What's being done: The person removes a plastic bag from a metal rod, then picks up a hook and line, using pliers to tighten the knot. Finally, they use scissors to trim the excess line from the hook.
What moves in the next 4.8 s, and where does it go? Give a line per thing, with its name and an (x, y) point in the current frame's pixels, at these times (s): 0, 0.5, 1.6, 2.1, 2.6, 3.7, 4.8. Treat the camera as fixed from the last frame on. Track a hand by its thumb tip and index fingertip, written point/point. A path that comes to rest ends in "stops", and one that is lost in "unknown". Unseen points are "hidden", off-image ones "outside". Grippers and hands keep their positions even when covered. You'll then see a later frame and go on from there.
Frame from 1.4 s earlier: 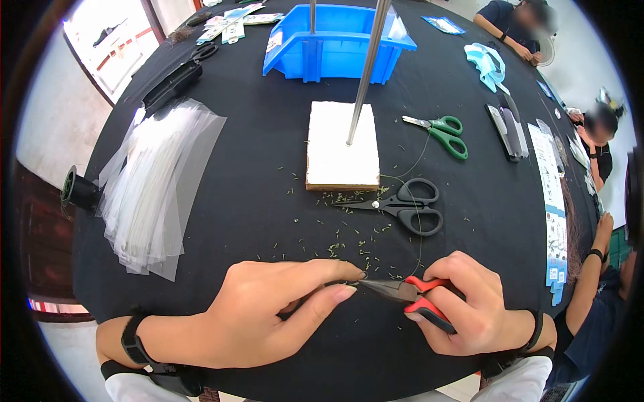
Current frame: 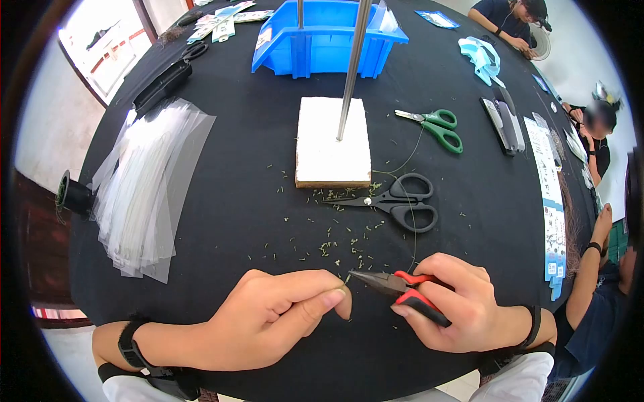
red-handled needle-nose pliers: (402, 287) (399, 287) (410, 282) (398, 301) (387, 315) (392, 298) (396, 288)
fishing hook with thin green line: (346, 280) (344, 282) (362, 314) (369, 330) hidden (373, 324) (331, 280)
left hand: (337, 294)/(342, 311) (334, 297)/(337, 313) (346, 337)/(354, 341) (344, 342)/(349, 348) (354, 334)/(363, 311) (354, 329)/(358, 316) (322, 292)/(320, 283)
right hand: (389, 312)/(420, 299) (392, 307)/(421, 294) (389, 331)/(380, 297) (387, 329)/(397, 317) (393, 326)/(409, 317) (385, 327)/(384, 314) (386, 321)/(397, 300)

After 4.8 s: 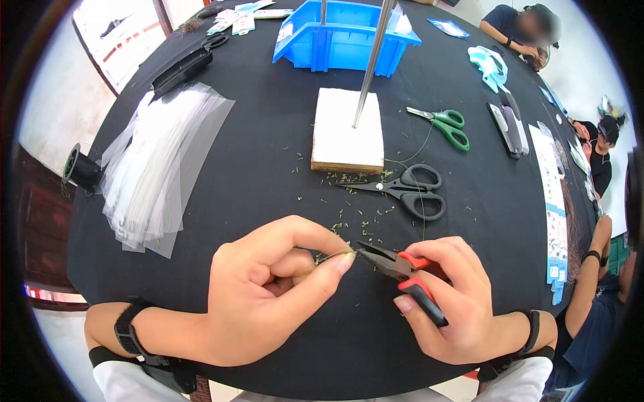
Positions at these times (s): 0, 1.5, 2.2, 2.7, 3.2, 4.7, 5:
red-handled needle-nose pliers: (406, 270) (408, 277) (417, 274) (418, 266) (415, 266) (409, 274) (408, 273)
fishing hook with thin green line: (345, 252) (352, 254) (364, 260) (357, 248) (334, 232) (349, 259) (347, 263)
left hand: (335, 264)/(333, 255) (332, 264)/(332, 251) (342, 269)/(347, 275) (330, 241)/(339, 268) (318, 221)/(320, 270) (313, 200)/(323, 241) (324, 216)/(319, 258)
right hand: (394, 304)/(407, 283) (404, 303)/(402, 287) (396, 308)/(418, 289) (399, 297)/(422, 282) (397, 297)/(412, 282) (392, 304)/(418, 288) (392, 303)/(418, 290)

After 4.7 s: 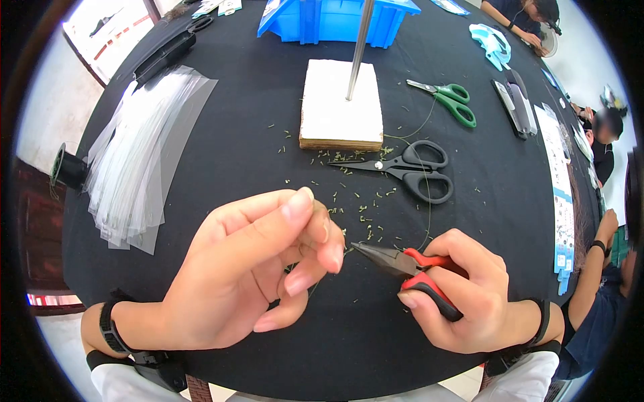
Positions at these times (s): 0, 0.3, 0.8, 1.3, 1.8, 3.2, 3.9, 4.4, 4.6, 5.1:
red-handled needle-nose pliers: (414, 267) (413, 266) (413, 267) (414, 266) (424, 257) (381, 272) stops
black scissors: (397, 167) (397, 167) (397, 167) (397, 167) (397, 167) (397, 167) (405, 178) (484, 185) (504, 173) (417, 285)
fishing hook with thin green line: (343, 253) (340, 258) (343, 254) (335, 239) (356, 230) (389, 303) (349, 242) (340, 236) (341, 234) (352, 249)
left hand: (295, 183)/(308, 234) (309, 203)/(305, 255) (322, 223)/(306, 276) (296, 192)/(320, 203) (331, 241)/(331, 231) (361, 310)/(372, 299) (336, 251)/(338, 237) (326, 246)/(330, 231) (327, 243)/(330, 230) (330, 259)/(339, 245)
right hand: (394, 301)/(424, 282) (394, 300)/(424, 285) (398, 295)/(429, 280) (395, 302)/(426, 279) (417, 287)/(428, 273) (400, 306)/(401, 309) (434, 189)/(439, 167) (505, 198)/(507, 176) (500, 199)/(497, 184) (418, 312)/(429, 274)

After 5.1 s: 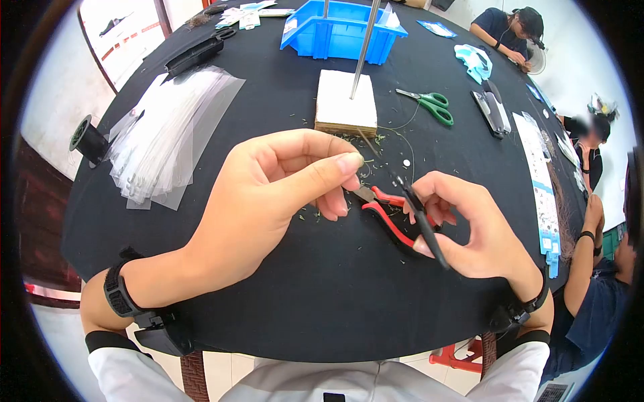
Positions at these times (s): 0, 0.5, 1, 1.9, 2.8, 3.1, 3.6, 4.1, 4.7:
black scissors: (409, 195) (398, 202) (397, 202) (394, 204) (401, 207) (397, 206) (397, 206) (400, 207) (403, 208)
fishing hook with thin green line: (362, 160) (358, 161) (360, 158) (356, 160) (354, 148) (351, 147) (348, 147) (356, 148) (356, 142)
left hand: (349, 161)/(352, 164) (345, 157)/(352, 174) (347, 149)/(355, 170) (344, 152)/(355, 172) (338, 142)/(354, 152) (332, 142)/(353, 150) (334, 140)/(352, 151) (340, 141)/(357, 152) (336, 136)/(351, 146)
right hand: (414, 247)/(419, 213) (410, 243)/(412, 211) (403, 244)/(398, 219) (400, 247)/(401, 231) (407, 249)/(407, 235) (408, 245)/(408, 233) (407, 242)/(407, 232) (398, 257)/(407, 238) (405, 261)/(414, 236)

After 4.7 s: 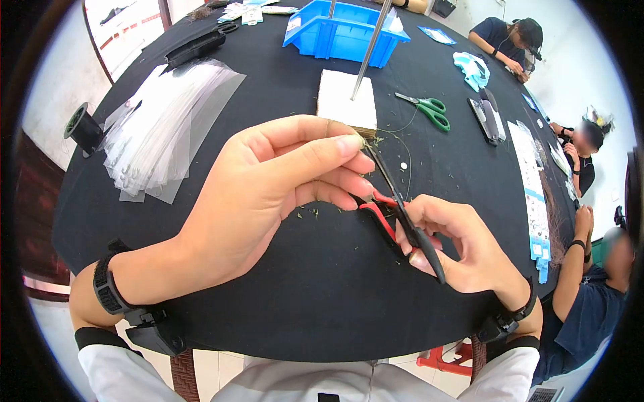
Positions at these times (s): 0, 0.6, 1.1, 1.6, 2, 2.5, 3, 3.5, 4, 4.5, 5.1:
black scissors: (401, 209) (398, 207) (399, 207) (401, 211) (399, 210) (397, 211) (397, 210) (411, 181) (411, 170) stops
fishing hook with thin green line: (362, 142) (359, 144) (358, 145) (363, 149) (362, 147) (360, 148) (357, 147) (367, 149) (395, 206) (388, 197) (366, 206)
left hand: (343, 134)/(356, 145) (342, 133)/(358, 143) (341, 135)/(356, 147) (348, 144)/(359, 156) (347, 143)/(358, 156) (346, 141)/(357, 154) (343, 141)/(354, 153) (356, 152)/(358, 151) (375, 217)/(384, 201) (360, 170)/(373, 179) (324, 172)/(345, 207)
right hand: (402, 261)/(411, 237) (402, 249)/(404, 235) (402, 249)/(404, 237) (395, 257)/(405, 241) (401, 255)/(403, 242) (398, 257)/(404, 241) (400, 252)/(409, 241) (425, 214)/(431, 201) (400, 228)/(389, 215) (402, 217)/(392, 215) (391, 226)/(395, 223)

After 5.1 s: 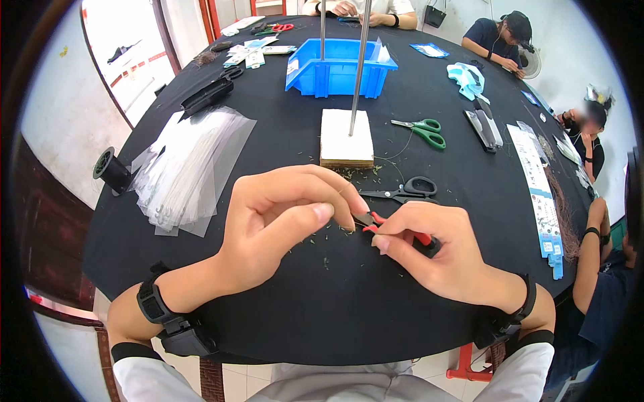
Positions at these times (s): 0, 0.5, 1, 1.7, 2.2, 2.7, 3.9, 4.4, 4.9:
fishing hook with thin green line: (357, 229) (380, 220) (344, 200) (302, 238) (298, 241) (308, 237) (366, 206) (366, 214) (365, 215)
left hand: (317, 208)/(339, 231) (302, 168)/(311, 221) (299, 160)/(317, 152) (303, 150)/(312, 144) (282, 201)/(308, 198) (283, 170)/(295, 175) (347, 203)/(358, 197) (357, 222)/(363, 230) (352, 217)/(361, 229)
right hand: (383, 243)/(386, 241) (438, 217)/(441, 230) (456, 218)/(456, 241) (347, 305)/(361, 293) (348, 220)/(360, 213) (323, 205)/(324, 196) (390, 207)/(386, 190) (391, 213)/(383, 198) (388, 210)/(382, 195)

